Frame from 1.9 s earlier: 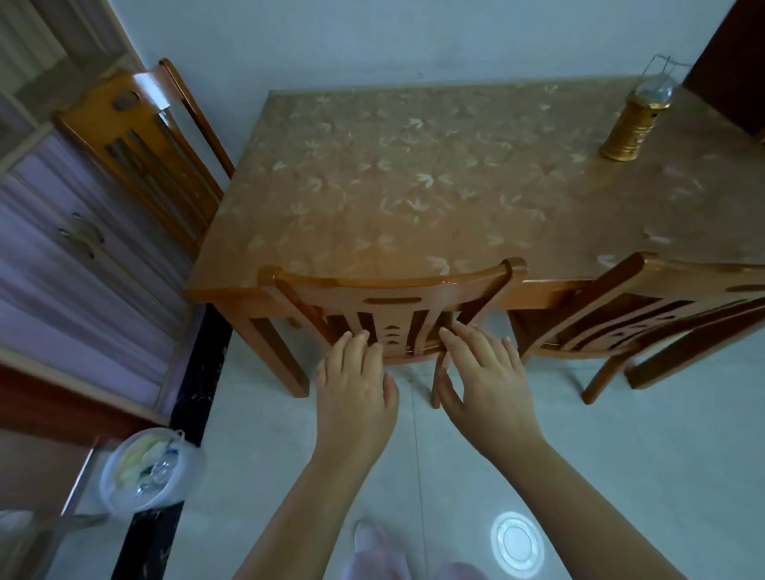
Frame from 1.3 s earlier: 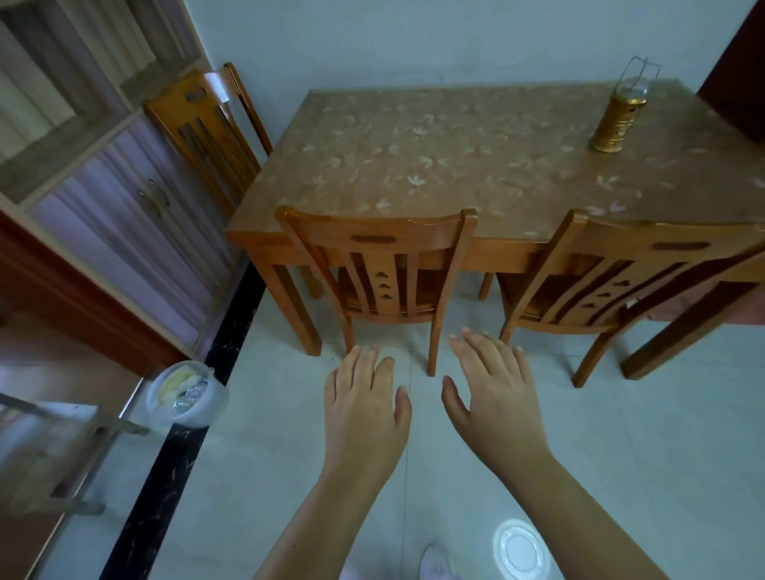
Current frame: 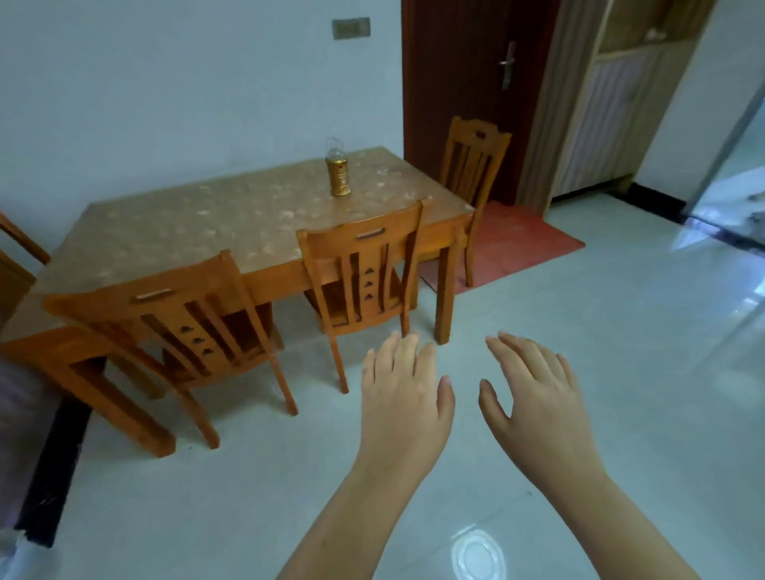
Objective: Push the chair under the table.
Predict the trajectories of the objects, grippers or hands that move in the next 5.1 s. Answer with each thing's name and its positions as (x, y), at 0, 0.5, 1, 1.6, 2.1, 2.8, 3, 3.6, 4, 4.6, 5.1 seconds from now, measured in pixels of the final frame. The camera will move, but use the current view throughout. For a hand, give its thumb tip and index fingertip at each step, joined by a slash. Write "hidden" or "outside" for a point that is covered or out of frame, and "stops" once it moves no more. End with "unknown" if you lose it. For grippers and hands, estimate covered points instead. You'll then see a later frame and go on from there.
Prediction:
wooden dining chair: (469, 185) (469, 185) (469, 185) (469, 185) (469, 185) (469, 185) (469, 185) (469, 185) (448, 178) (448, 183) (447, 186)
left hand: (443, 377)/(432, 357) (609, 316)/(594, 294) (589, 210)/(578, 203) (578, 150)/(567, 151) (556, 121)/(546, 123) (500, 114)/(494, 107) (495, 109)/(486, 109) (481, 125)/(473, 125) (481, 121)/(472, 132) (479, 125)/(478, 135) (480, 135)/(475, 138)
right hand: (489, 377)/(493, 343) (673, 310)/(670, 290) (623, 205)/(622, 197) (592, 152)/(590, 149) (568, 132)/(567, 121) (512, 103)/(506, 102) (500, 107)/(494, 103) (483, 113)/(472, 111) (482, 121)/(469, 126) (479, 129)/(475, 132) (478, 130)/(476, 132)

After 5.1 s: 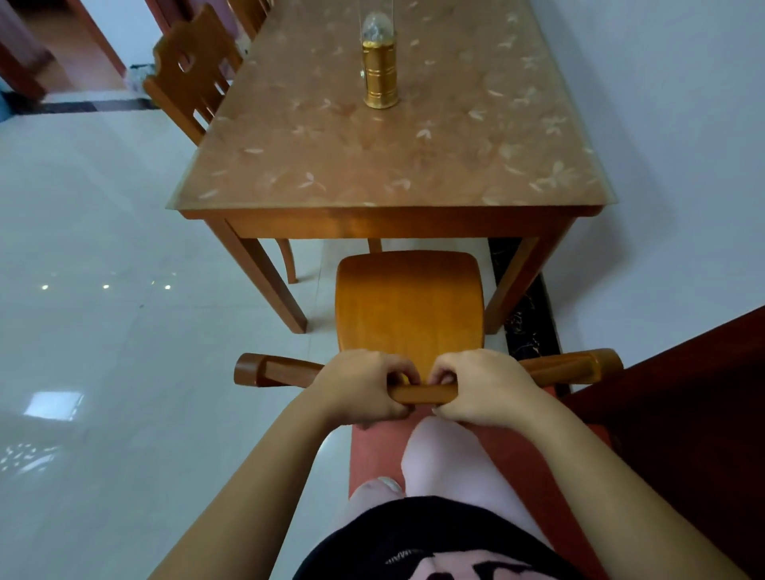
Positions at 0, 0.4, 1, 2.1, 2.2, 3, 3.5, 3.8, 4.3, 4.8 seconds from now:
wooden dining chair: (412, 337) (414, 333) (415, 324) (412, 283) (410, 284) (415, 293) stops
left hand: (411, 404)/(419, 383) (426, 404)/(422, 384) (423, 382)/(427, 363) (402, 278)/(408, 270) (395, 281)/(403, 273) (398, 312)/(404, 302) (401, 310)/(407, 300) (402, 306)/(409, 295) (406, 302)/(411, 292) (407, 294)/(402, 288)
right hand: (431, 400)/(421, 384) (422, 412)/(424, 392) (440, 389)/(427, 372) (415, 280)/(406, 271) (410, 285)/(401, 276) (409, 314)/(403, 305) (415, 312)/(409, 304) (415, 307)/(408, 296) (417, 303)/(408, 292) (411, 291)/(406, 284)

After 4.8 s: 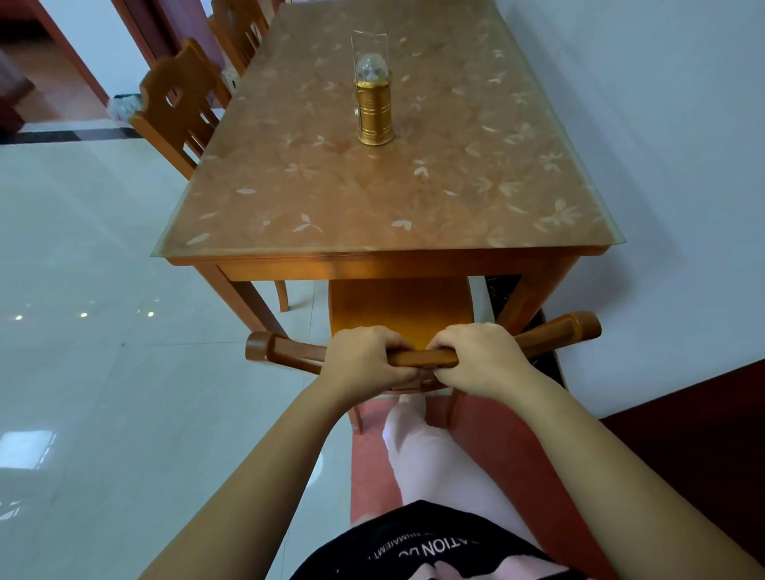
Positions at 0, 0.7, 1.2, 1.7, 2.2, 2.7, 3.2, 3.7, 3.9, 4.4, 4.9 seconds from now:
left hand: (422, 363)/(416, 353) (352, 353)/(342, 343) (75, 404)/(78, 386) outside outside outside outside/(15, 27) outside outside outside outside
right hand: (427, 361)/(420, 351) (406, 360)/(399, 335) (132, 370)/(150, 343) outside outside outside (16, 13)/(40, 15) outside outside outside outside

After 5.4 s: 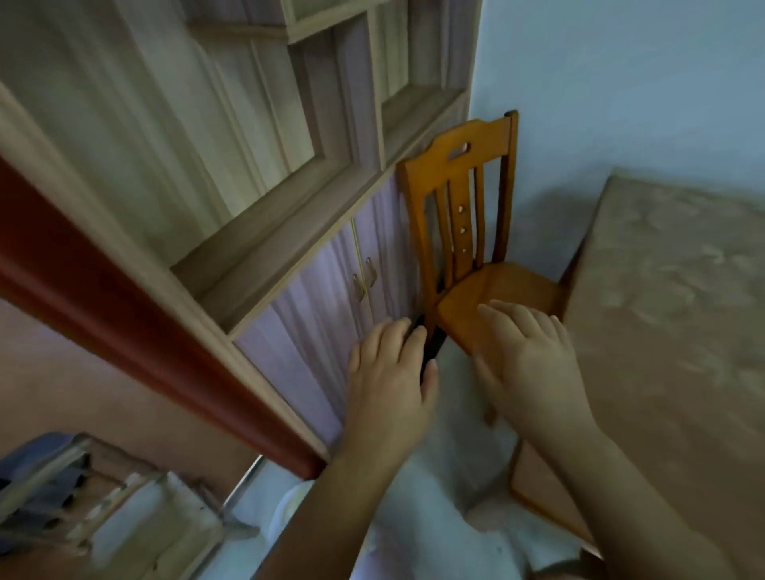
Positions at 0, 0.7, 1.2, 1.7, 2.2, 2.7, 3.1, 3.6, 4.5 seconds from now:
left hand: (429, 360)/(417, 335) (443, 186)/(440, 182) (447, 154)/(444, 142) (450, 143)/(444, 131) (453, 144)/(449, 131) (454, 141)/(455, 132) (455, 145)/(456, 141) (463, 149)/(461, 147) (466, 165)/(465, 161)
right hand: (481, 344)/(483, 313) (475, 194)/(484, 175) (468, 133)/(474, 139) (458, 136)/(461, 124) (451, 151)/(447, 130) (455, 157)/(450, 135) (458, 155)/(454, 136) (463, 164)/(456, 143) (470, 168)/(463, 144)

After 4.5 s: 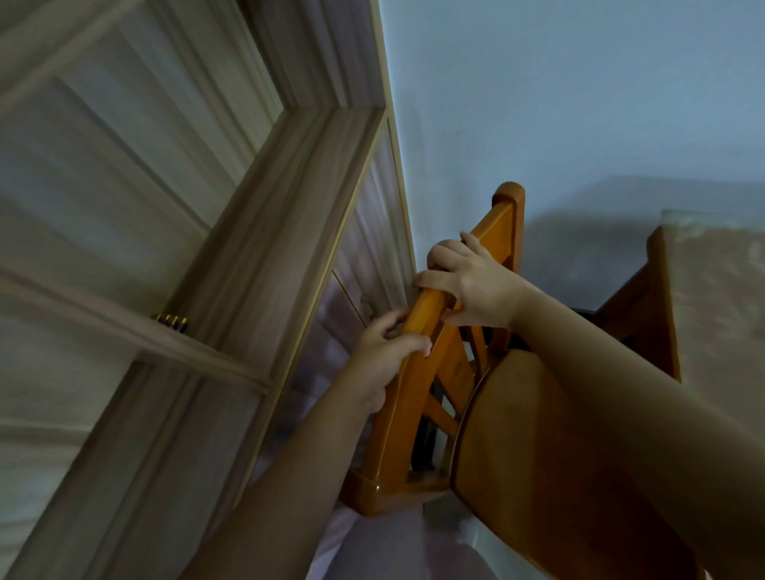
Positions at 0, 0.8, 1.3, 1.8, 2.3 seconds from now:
wooden dining chair: (466, 389) (495, 424) (489, 432) (511, 415) (507, 417)
left hand: (432, 344)/(425, 313) (463, 411)/(453, 373) (459, 402)/(451, 360) (445, 406)/(447, 369) (432, 413)/(441, 387)
right hand: (437, 317)/(413, 277) (465, 368)/(429, 328) (452, 376)/(432, 312) (446, 418)/(453, 373) (412, 460)/(449, 391)

